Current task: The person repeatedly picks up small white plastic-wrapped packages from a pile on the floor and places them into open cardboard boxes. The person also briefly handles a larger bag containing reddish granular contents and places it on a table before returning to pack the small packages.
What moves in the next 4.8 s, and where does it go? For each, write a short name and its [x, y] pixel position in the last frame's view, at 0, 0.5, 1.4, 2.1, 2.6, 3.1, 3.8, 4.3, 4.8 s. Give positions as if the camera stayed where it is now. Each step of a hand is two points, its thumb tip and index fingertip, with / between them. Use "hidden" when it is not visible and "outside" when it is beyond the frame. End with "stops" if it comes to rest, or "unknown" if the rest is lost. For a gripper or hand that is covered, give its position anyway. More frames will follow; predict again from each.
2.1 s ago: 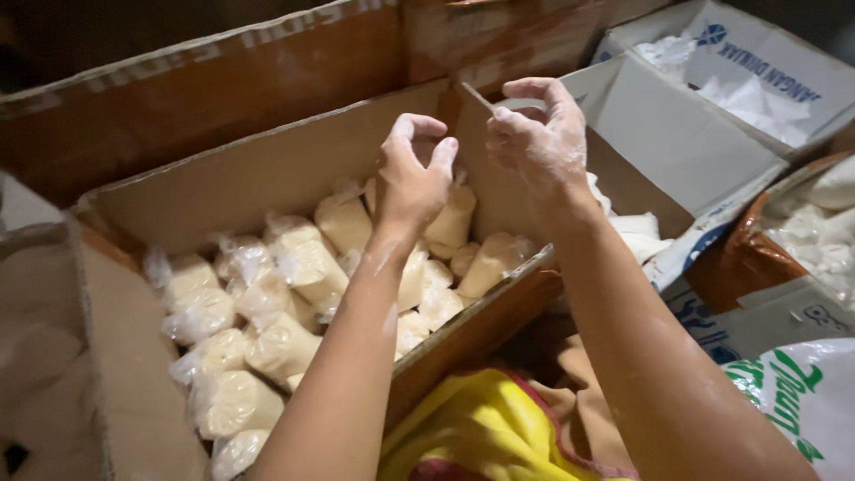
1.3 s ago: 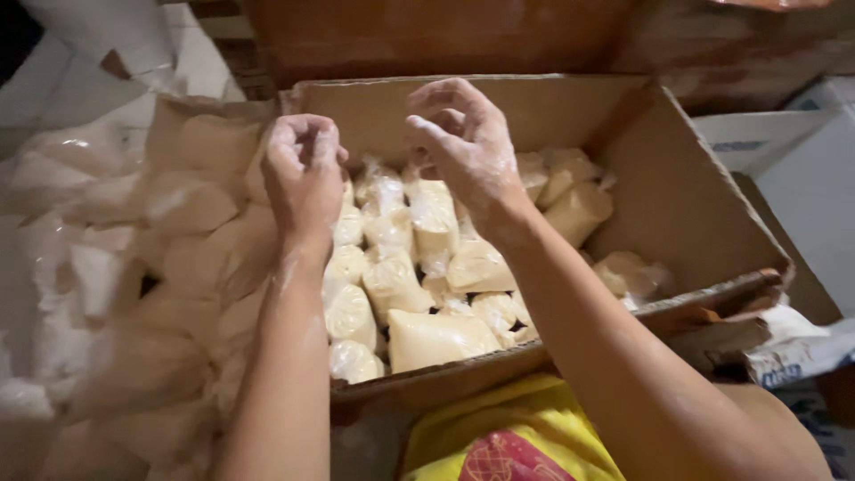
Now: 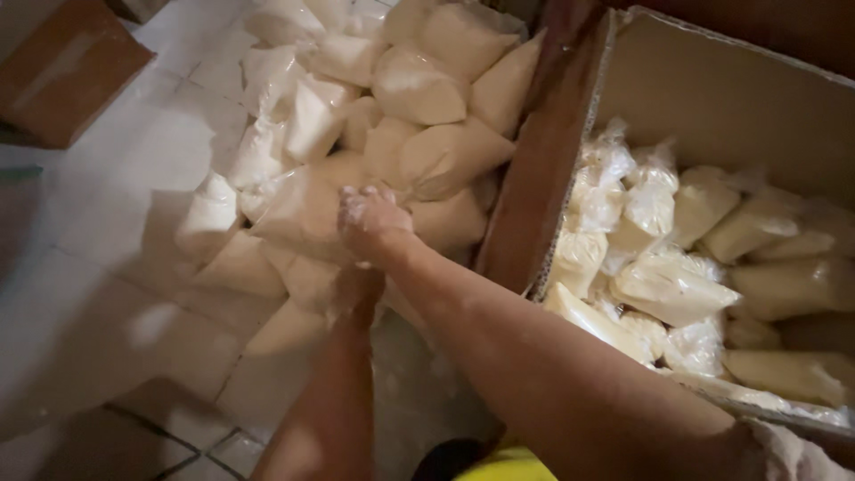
knotted white powder packet: hidden [416, 300] [403, 301] [403, 292] [434, 198] outside outside outside outside
bunch of white powder packets: [452, 159] [452, 159] [430, 162] [398, 199] [451, 85] outside outside outside outside
left hand: [373, 262]/[374, 268] [386, 267]/[386, 274] [384, 270]/[380, 277] [381, 263]/[372, 270] [409, 154]/[392, 163] outside outside outside outside
right hand: [352, 216]/[354, 199] [397, 244]/[388, 237] [400, 223]/[396, 201] [423, 166]/[421, 164] [508, 66]/[495, 68] outside outside outside outside

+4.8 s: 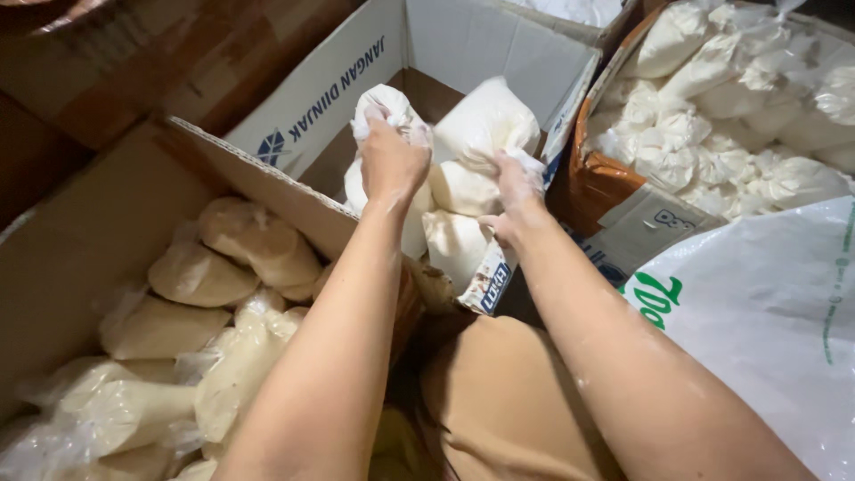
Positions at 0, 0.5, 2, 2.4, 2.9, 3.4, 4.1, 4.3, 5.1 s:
knotted white powder packet: [381, 140] [396, 220] hidden hidden hidden hidden hidden hidden hidden
bunch of white powder packets: [481, 140] [476, 167] hidden hidden hidden hidden hidden hidden hidden
left hand: [418, 130]/[383, 117] [418, 128]/[397, 110] outside outside outside outside outside outside outside
right hand: [482, 150]/[475, 153] [450, 194]/[450, 195] outside outside outside outside outside outside outside

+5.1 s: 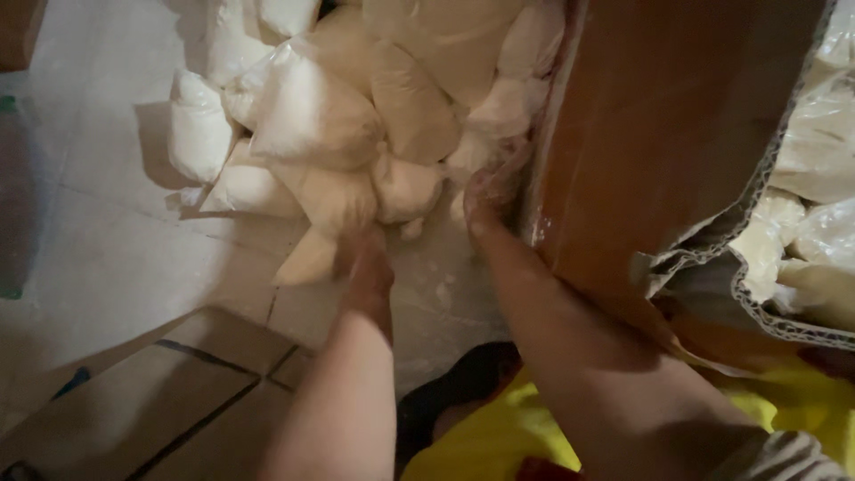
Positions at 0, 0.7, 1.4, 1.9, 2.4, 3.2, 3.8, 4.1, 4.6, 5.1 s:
pair of white powder packets: [327, 218] [332, 224] [335, 235] [359, 248] [347, 235] outside outside outside outside outside
bunch of white powder packets: [318, 116] [318, 116] [328, 135] [328, 138] [379, 147] hidden outside outside outside outside
left hand: [349, 223]/[348, 237] [379, 227]/[376, 235] [394, 230]/[396, 239] [427, 244]/[432, 252] [382, 201]/[393, 205] unknown
right hand: [460, 169]/[503, 155] [407, 173]/[431, 142] [378, 160]/[384, 136] [383, 176]/[389, 169] [377, 152]/[382, 160] unknown

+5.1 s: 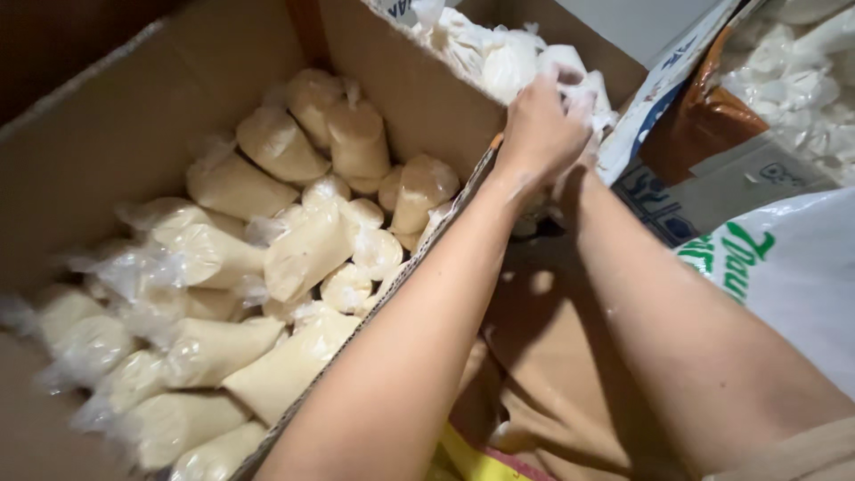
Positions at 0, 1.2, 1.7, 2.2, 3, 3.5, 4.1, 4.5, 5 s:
pair of white powder packets: [505, 67] [444, 57] [444, 57] hidden hidden hidden hidden hidden hidden
bunch of white powder packets: [574, 87] [523, 44] [523, 44] hidden hidden hidden hidden hidden hidden
right hand: [555, 116]/[529, 125] outside unknown

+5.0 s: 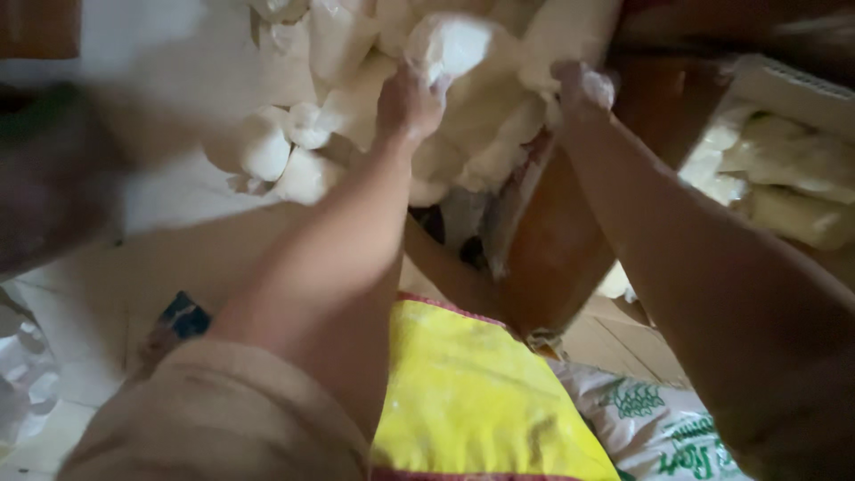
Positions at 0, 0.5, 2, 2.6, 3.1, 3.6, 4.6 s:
white powder packet: [448, 47] [446, 242] outside outside outside hidden hidden
white powder packet: [566, 43] [518, 220] outside outside stops
left hand: [445, 77]/[418, 68] [481, 260]/[490, 287] outside outside outside outside/[693, 457] [682, 467]/[643, 405]
right hand: [551, 64]/[554, 72] [526, 259]/[576, 242] outside outside outside outside outside/[736, 455]

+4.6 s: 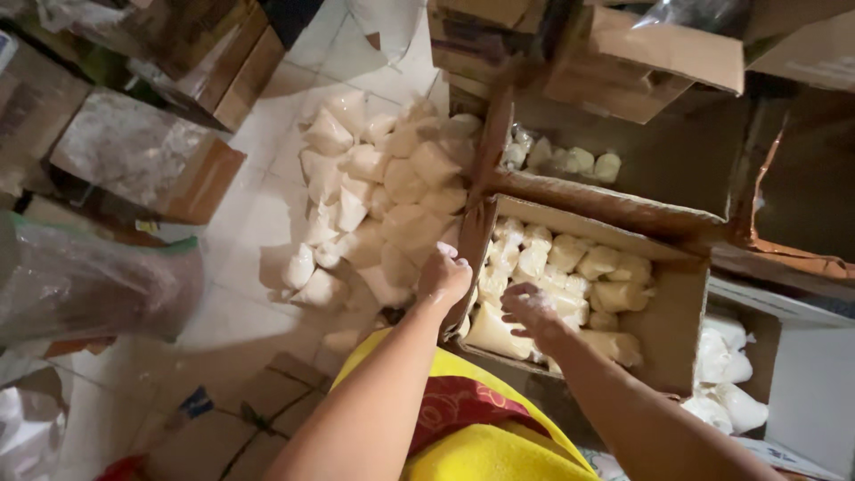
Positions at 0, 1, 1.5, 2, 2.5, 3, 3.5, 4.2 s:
bunch of white powder packets: [363, 247] [363, 247] [363, 247] [363, 247] [361, 210] [351, 221] [370, 228] [382, 235]
bunch of white powder packets: [412, 230] [412, 230] [412, 230] [412, 230] [398, 189] [393, 200] [400, 205] [402, 208]
left hand: [459, 260]/[452, 253] [392, 245]/[382, 243] [388, 238]/[385, 235] [393, 215]/[386, 209] [390, 218]/[387, 216] [375, 223]/[375, 216] [365, 211]/[364, 204] [386, 216]/[381, 207]
right hand: [505, 297]/[507, 294] [438, 226]/[435, 231] [419, 219]/[422, 206] [401, 200]/[395, 180] [384, 202]/[381, 181] [387, 202]/[383, 184] [387, 207]/[383, 192] [394, 201]/[389, 188]

